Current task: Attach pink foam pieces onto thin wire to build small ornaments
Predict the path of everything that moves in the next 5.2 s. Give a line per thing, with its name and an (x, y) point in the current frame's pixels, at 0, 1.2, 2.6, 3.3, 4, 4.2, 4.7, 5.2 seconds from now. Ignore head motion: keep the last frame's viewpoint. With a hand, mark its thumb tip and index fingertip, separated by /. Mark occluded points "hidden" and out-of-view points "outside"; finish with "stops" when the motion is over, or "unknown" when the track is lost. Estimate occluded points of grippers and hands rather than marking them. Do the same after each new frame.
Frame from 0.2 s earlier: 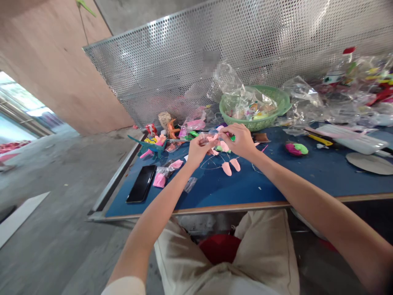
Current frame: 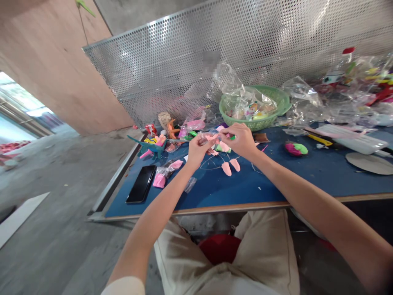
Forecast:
left hand: (217, 139)/(212, 138) (214, 136)/(204, 141) (210, 133)/(202, 139) (218, 141)/(212, 142) (218, 142)/(207, 140) (213, 137)/(202, 140) (220, 143)/(204, 141) (220, 143)/(204, 142)
right hand: (222, 134)/(219, 137) (219, 133)/(219, 138) (218, 131)/(217, 139) (216, 141)/(222, 148) (221, 129)/(224, 138) (219, 134)/(218, 135) stops

